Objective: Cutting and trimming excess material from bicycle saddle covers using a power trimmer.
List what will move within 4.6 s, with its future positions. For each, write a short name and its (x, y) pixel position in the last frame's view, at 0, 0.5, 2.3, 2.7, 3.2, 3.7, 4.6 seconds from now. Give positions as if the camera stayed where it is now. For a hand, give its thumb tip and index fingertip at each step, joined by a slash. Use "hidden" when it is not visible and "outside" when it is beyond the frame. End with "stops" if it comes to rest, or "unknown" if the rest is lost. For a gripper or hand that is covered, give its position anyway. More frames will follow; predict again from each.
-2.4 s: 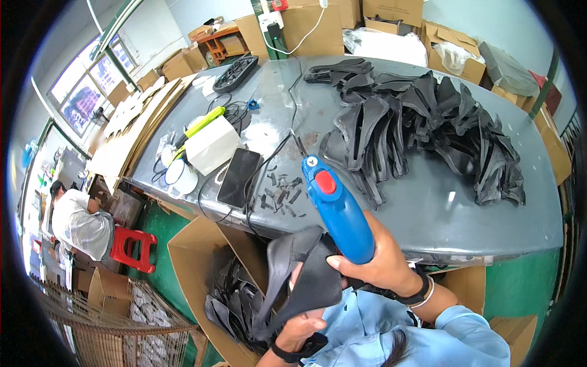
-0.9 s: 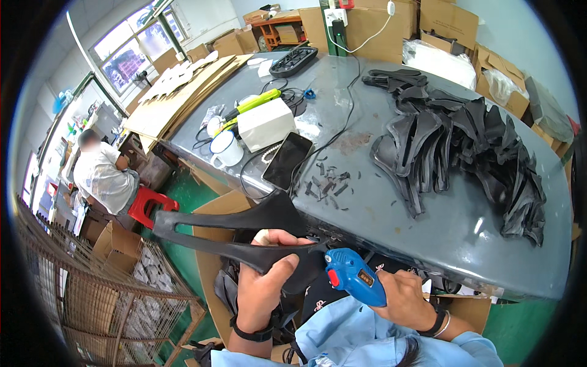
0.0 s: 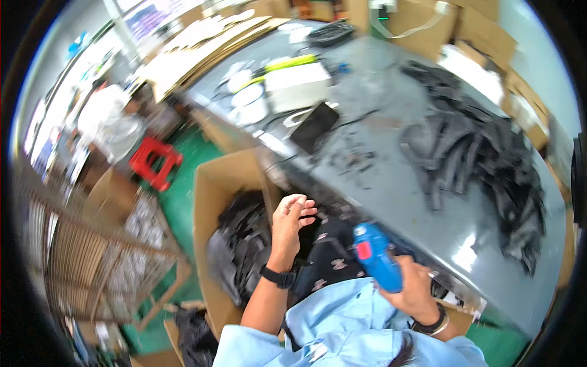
blue electric trimmer: (377, 257) (380, 261) (362, 259) (415, 201) (426, 194) (367, 255) (370, 255)
black saddle cover: (445, 138) (441, 131) (351, 192) (396, 248) (406, 245) (336, 228) (329, 222)
left hand: (301, 200)/(304, 197) (414, 159)/(399, 156) (313, 273)/(326, 214) (333, 248)/(338, 233) (358, 261)/(378, 238) (277, 234)/(293, 191) (306, 215)/(311, 192)
right hand: (377, 289)/(393, 262) (379, 291)/(397, 264) (349, 300)/(380, 267) (385, 256)/(412, 224) (403, 243)/(421, 210) (355, 293)/(386, 261) (373, 284)/(392, 260)

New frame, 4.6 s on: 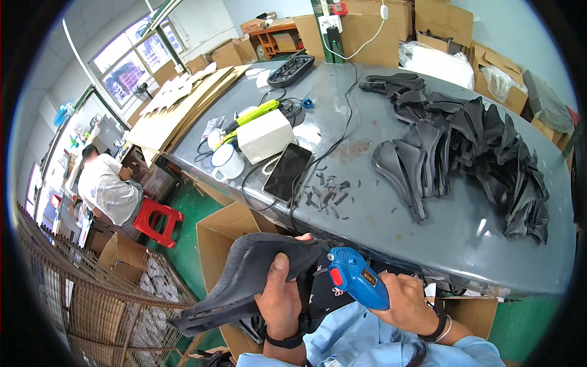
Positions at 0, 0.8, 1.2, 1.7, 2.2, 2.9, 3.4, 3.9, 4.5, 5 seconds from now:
blue electric trimmer: (359, 278) (356, 282) (358, 281) (352, 291) (352, 292) (350, 287) (352, 286) (358, 286) (349, 295) (351, 288)
black saddle cover: (249, 275) (263, 281) (251, 268) (263, 251) (294, 270) (271, 299) (266, 301) (235, 291) (236, 275) (264, 265)
left hand: (280, 258)/(285, 237) (299, 260)/(287, 242) (313, 257)/(308, 242) (324, 268)/(331, 250) (345, 279)/(342, 257) (269, 253)/(265, 242) (295, 267)/(287, 249) (296, 272)/(301, 258) (315, 278)/(324, 265) (259, 251)/(242, 219)
right hand: (367, 304)/(380, 279) (365, 310)/(377, 284) (369, 307)/(378, 281) (366, 320)/(371, 290) (361, 327)/(367, 291) (357, 320)/(369, 291) (358, 315)/(372, 288) (374, 310)/(378, 284) (372, 318)/(372, 293) (368, 311)/(373, 288)

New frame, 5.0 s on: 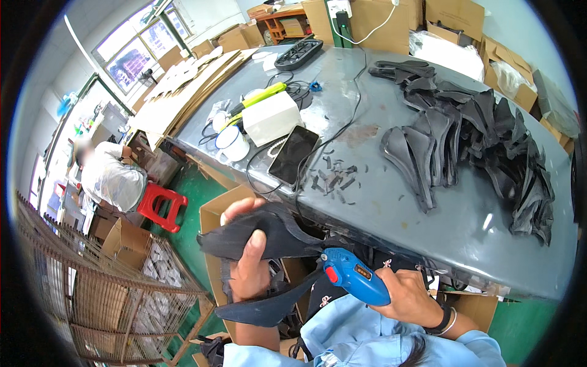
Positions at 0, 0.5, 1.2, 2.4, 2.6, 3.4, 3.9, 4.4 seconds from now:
blue electric trimmer: (355, 276) (350, 277) (351, 276) (408, 209) (398, 213) (353, 266) (358, 268) (355, 272)
black saddle cover: (266, 250) (278, 263) (285, 269) (321, 264) (321, 263) (262, 264) (249, 253) (270, 239)
left hand: (262, 234)/(245, 201) (279, 250)/(261, 230) (306, 256)/(293, 237) (336, 275)/(342, 256) (336, 275)/(342, 257) (267, 276)/(266, 247) (265, 264)/(261, 246) (299, 255)/(292, 249)
right hand: (371, 301)/(377, 278) (357, 307)/(370, 281) (365, 303)/(374, 277) (384, 252)/(406, 226) (387, 252)/(404, 226) (360, 293)/(372, 267) (371, 293)/(380, 268) (368, 296)/(375, 272)

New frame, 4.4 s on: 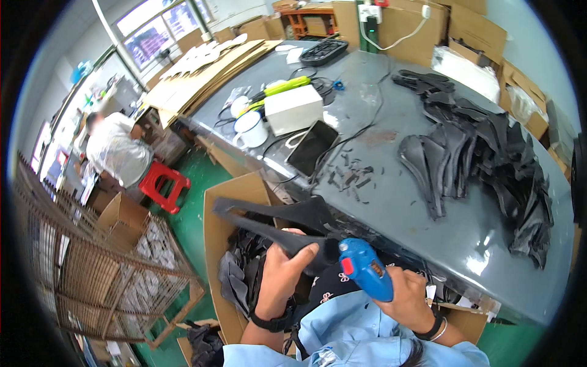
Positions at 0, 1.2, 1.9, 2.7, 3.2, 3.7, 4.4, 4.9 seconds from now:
blue electric trimmer: (365, 270) (389, 263) (434, 208) (412, 221) (449, 213) (426, 228) (398, 242) (356, 274)
black saddle cover: (422, 167) (422, 167) (394, 200) (389, 204) (414, 209) (387, 237) (332, 240) (319, 236)
left hand: (314, 247)/(307, 240) (422, 173)/(399, 171) (396, 221)/(398, 216) (391, 287)/(385, 283) (406, 290)/(405, 283) (340, 243)/(362, 233) (287, 253)/(319, 232) (300, 278)/(318, 241)
right hand: (374, 295)/(385, 272) (388, 287)/(405, 264) (417, 238)/(434, 226) (403, 253)/(425, 233) (425, 241)/(444, 229) (411, 264)/(427, 235) (375, 279)/(401, 252) (354, 302)/(376, 276)

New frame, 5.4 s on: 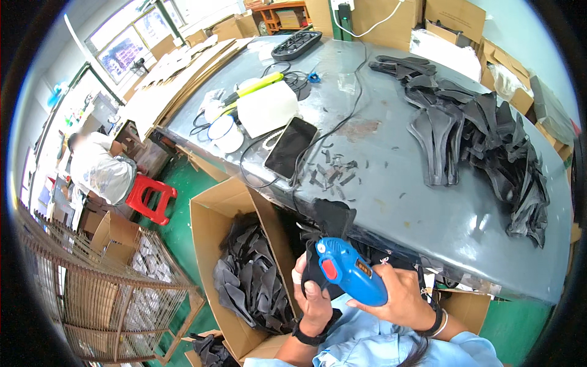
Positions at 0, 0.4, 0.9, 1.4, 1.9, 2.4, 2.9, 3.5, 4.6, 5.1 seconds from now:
blue electric trimmer: (351, 272) (387, 199) (379, 229) (352, 274) (354, 271) (356, 272) (352, 275) (352, 278) (368, 249) (356, 269)
black saddle cover: (321, 234) (360, 263) (289, 268) (264, 278) (251, 268) (249, 268) (250, 276) (231, 237) (292, 245) (267, 288)
left hand: (302, 284)/(305, 254) (311, 302)/(298, 279) (287, 266)/(308, 231) (260, 279)/(266, 235) (261, 259)/(273, 227) (270, 254)/(266, 226) (291, 254)/(278, 234) (304, 255)/(308, 236) (353, 280)/(350, 249) (262, 243)/(254, 227)
right hand: (350, 303)/(371, 272) (376, 247)/(390, 214) (364, 279)/(391, 240) (351, 309)/(373, 277) (363, 302)/(378, 273) (369, 301)/(378, 273) (363, 305)/(374, 277) (371, 305)/(377, 277) (364, 293)/(379, 255) (360, 308)/(373, 276)

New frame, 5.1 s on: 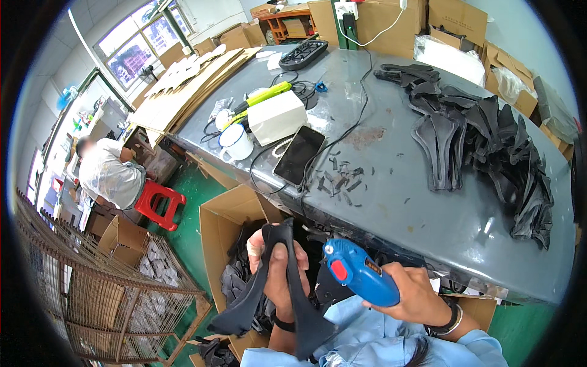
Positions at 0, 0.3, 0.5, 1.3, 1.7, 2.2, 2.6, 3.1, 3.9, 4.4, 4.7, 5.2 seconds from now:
blue electric trimmer: (361, 272) (358, 275) (358, 275) (358, 283) (352, 290) (356, 278) (356, 280) (354, 278) (356, 282) (376, 240) (399, 219) (371, 261)
black saddle cover: (275, 289) (275, 296) (273, 295) (224, 268) (238, 276) (276, 262) (287, 270) (290, 280) (312, 304) (347, 299) (337, 278) (281, 250)
left hand: (271, 245)/(264, 230) (291, 258)/(282, 236) (300, 258)/(290, 239) (305, 268)/(312, 253) (326, 269)/(335, 254) (267, 247)/(247, 220) (285, 258)/(266, 238) (304, 262)/(282, 243) (337, 289)/(340, 262) (355, 264)/(348, 271) (345, 273)/(353, 274) (285, 268)/(283, 241)
right hand: (366, 309)/(378, 279) (369, 304)/(377, 275) (370, 304)/(378, 274) (383, 305)/(383, 282) (375, 314)/(375, 288) (373, 304)/(378, 278) (369, 307)/(376, 280) (366, 306)/(375, 279) (372, 308)/(380, 278) (376, 282)/(388, 250) (383, 271)/(393, 240) (365, 293)/(391, 263)

